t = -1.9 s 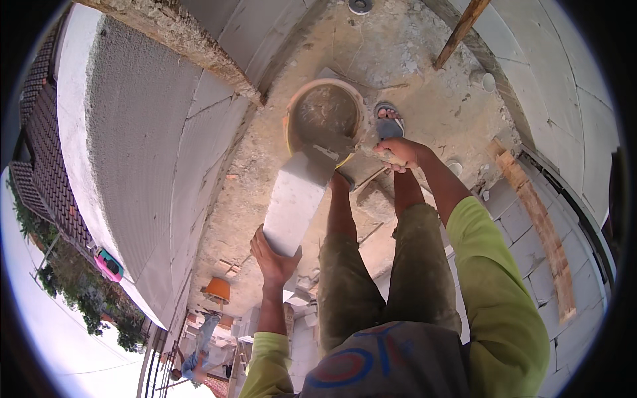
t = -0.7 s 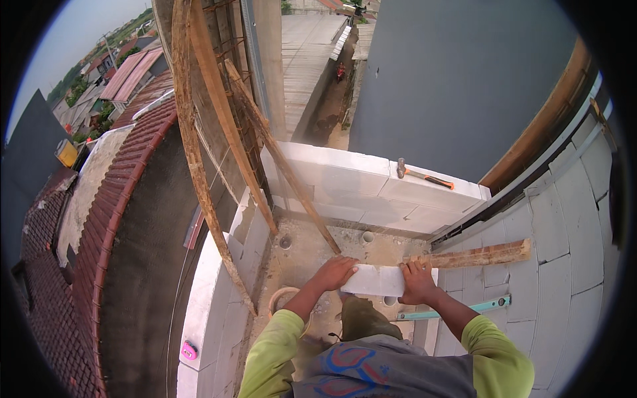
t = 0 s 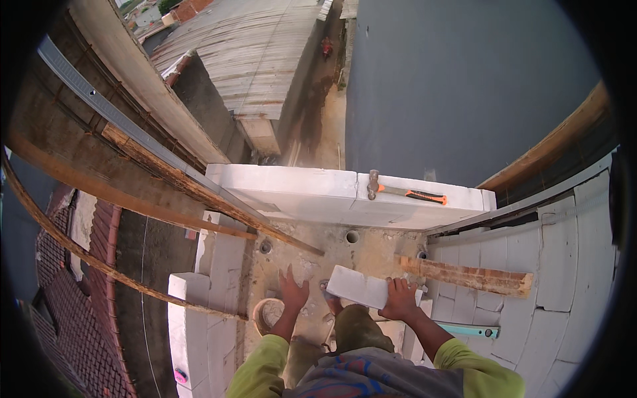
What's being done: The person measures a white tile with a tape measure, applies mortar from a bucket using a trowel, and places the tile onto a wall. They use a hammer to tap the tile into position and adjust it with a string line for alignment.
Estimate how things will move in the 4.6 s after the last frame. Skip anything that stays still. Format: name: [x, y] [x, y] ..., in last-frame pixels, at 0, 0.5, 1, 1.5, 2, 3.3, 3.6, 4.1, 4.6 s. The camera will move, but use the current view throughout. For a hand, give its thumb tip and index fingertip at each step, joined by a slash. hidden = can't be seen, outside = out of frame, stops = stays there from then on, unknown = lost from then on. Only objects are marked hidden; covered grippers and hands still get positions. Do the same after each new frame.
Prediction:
white lightweight concrete block: [370, 289] [337, 293] [314, 299] [301, 298] [302, 293] [276, 283] [267, 297] [263, 302] [257, 284]
left hand: [308, 280]/[294, 268] [333, 278]/[323, 300] [322, 288]/[298, 305] [315, 294]/[282, 297] [318, 293]/[283, 289] [291, 293]/[252, 273] [286, 313]/[253, 281] [278, 318]/[249, 290] [268, 307]/[244, 286]
right hand: [382, 310]/[389, 279] [343, 304]/[345, 284] [308, 285]/[307, 262] [293, 271]/[294, 258] [297, 274]/[310, 249] [313, 338]/[298, 330] [281, 293]/[238, 277] [290, 301]/[265, 271] [280, 278]/[256, 250]

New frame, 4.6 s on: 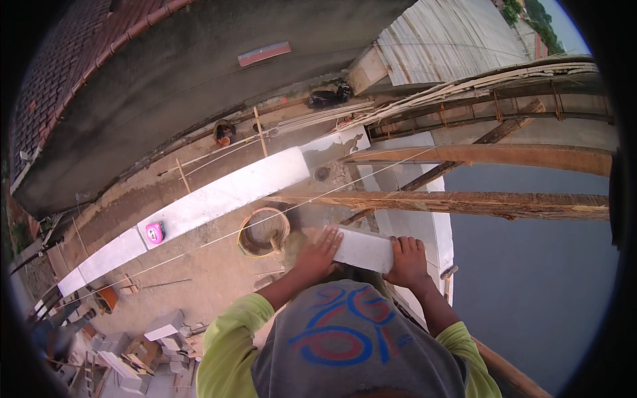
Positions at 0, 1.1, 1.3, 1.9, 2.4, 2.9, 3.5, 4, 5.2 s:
white lightweight concrete block: [356, 250] [338, 283] [320, 280] [262, 277] [228, 340] [209, 259] [339, 128] [338, 135] [331, 137]
left hand: [335, 267]/[340, 236] [330, 299]/[318, 266] [324, 302]/[303, 269] [267, 315]/[236, 279] outside/[169, 370] [176, 384]/[64, 285] [285, 158]/[307, 83] [305, 155]/[325, 96] [302, 153]/[314, 98]
right hand: [385, 273]/[394, 238] [366, 280]/[347, 258] [350, 283]/[329, 260] [309, 274]/[279, 259] [338, 230]/[330, 224] [355, 228]/[351, 221] [390, 267]/[394, 255] [378, 287]/[385, 277] [366, 220]/[368, 210]

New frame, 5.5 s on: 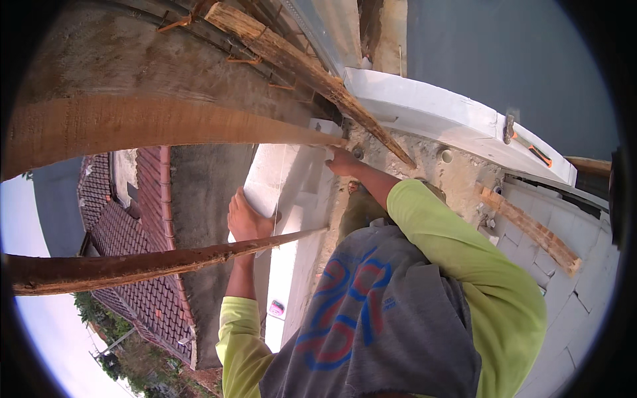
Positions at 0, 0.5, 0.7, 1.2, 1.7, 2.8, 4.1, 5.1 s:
white lightweight concrete block: [272, 182] [282, 174] [286, 171] [285, 171] [287, 168] [283, 157] [291, 149] [291, 147]
hammer with orange and black handle: [526, 143] [526, 143] [526, 143] [526, 143] [526, 143] [526, 143] [526, 143] [522, 157]
left hand: [275, 213]/[241, 187] [282, 207]/[245, 182] [284, 206]/[247, 181] [289, 207]/[252, 182] [292, 207]/[254, 182] [299, 171]/[261, 147] [307, 161]/[267, 144] [298, 173]/[266, 146]
right hand: [327, 161]/[327, 147] [338, 153]/[339, 141] [324, 142]/[322, 114] [319, 139]/[316, 110] [319, 138]/[316, 114] [319, 179]/[324, 169] [307, 155]/[318, 135] [518, 153]/[519, 148]

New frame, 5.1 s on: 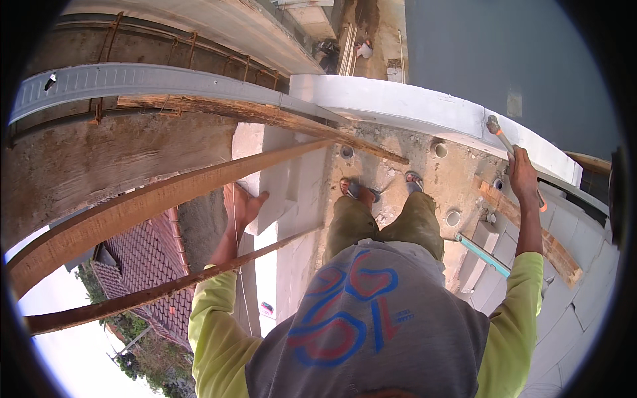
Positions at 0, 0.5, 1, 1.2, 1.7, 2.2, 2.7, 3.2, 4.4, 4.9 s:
white lightweight concrete block: [257, 169] [249, 181] [249, 184] [250, 183] [247, 183] [255, 185] [266, 178] stops
hammer with orange and black handle: [514, 159] [277, 178] [245, 148] [265, 147] [256, 147] [264, 159] [281, 145] [289, 146] [286, 193] [287, 189]
left hand: [265, 194]/[233, 171] [272, 188]/[238, 171] [272, 187]/[238, 171] [273, 185]/[240, 169] [274, 181]/[239, 166] [280, 184]/[244, 168] [290, 179]/[258, 164] [292, 179]/[261, 162] [285, 192]/[282, 181] [282, 188]/[279, 177]
right hand: [509, 155]/[511, 149] [317, 172]/[303, 145] [284, 149]/[259, 127] [299, 147]/[274, 126] [292, 147]/[269, 123] [304, 158]/[278, 140] [308, 147]/[289, 127] [314, 153]/[296, 133] [326, 180]/[330, 169] [322, 179]/[326, 166]

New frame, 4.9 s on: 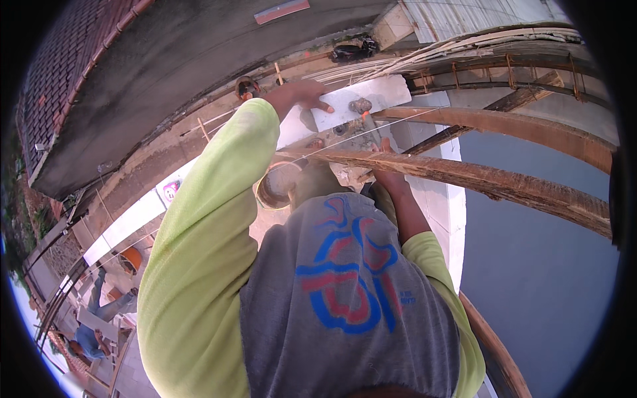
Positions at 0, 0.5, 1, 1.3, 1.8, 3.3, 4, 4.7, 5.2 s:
hammer with orange and black handle: [373, 133] [394, 169] [369, 134] [367, 131] [382, 159] [329, 123] [329, 64] [314, 83] [317, 76]
left hand: [332, 112]/[330, 99] [330, 111]/[342, 92] [331, 116]/[345, 71] [332, 117]/[341, 70] [334, 108]/[336, 67] [257, 119]/[253, 121] [255, 116]/[252, 118] [254, 115]/[250, 120] [257, 116]/[250, 114]
right hand: [371, 148]/[380, 144] [389, 163]/[388, 162] [377, 131]/[376, 129] [378, 124]/[377, 122] [384, 147]/[386, 142] [348, 133]/[330, 114] [327, 67]/[320, 61] [318, 81]/[307, 79] [322, 79]/[320, 72]

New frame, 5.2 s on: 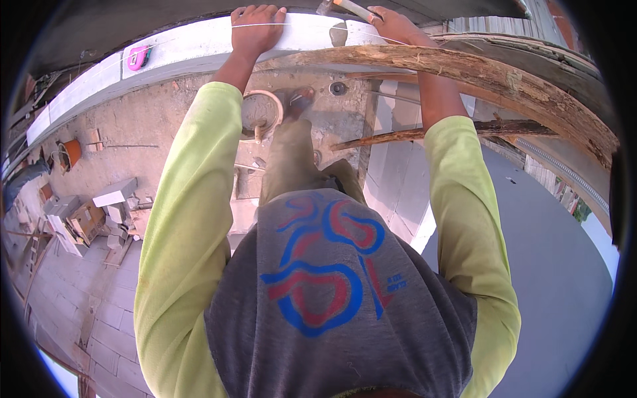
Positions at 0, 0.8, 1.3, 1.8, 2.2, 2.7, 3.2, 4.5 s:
hammer with orange and black handle: [358, 11] [371, 64] [376, 71] [380, 93] [377, 89] [373, 109] [392, 86] [444, 203]
left hand: [276, 14]/[267, 12] [320, 20]/[304, 10] [320, 20]/[308, 11] [340, 24]/[311, 14] [322, 19]/[311, 16] [345, 25]/[312, 16] [316, 24]/[308, 28] [272, 28]/[264, 32]
right hand: [363, 14]/[362, 10] [367, 79]/[375, 82] [376, 90]/[381, 90] [380, 102]/[380, 97] [376, 95]/[377, 90] [384, 118]/[389, 117] [393, 100]/[394, 101] [446, 217]/[445, 217]

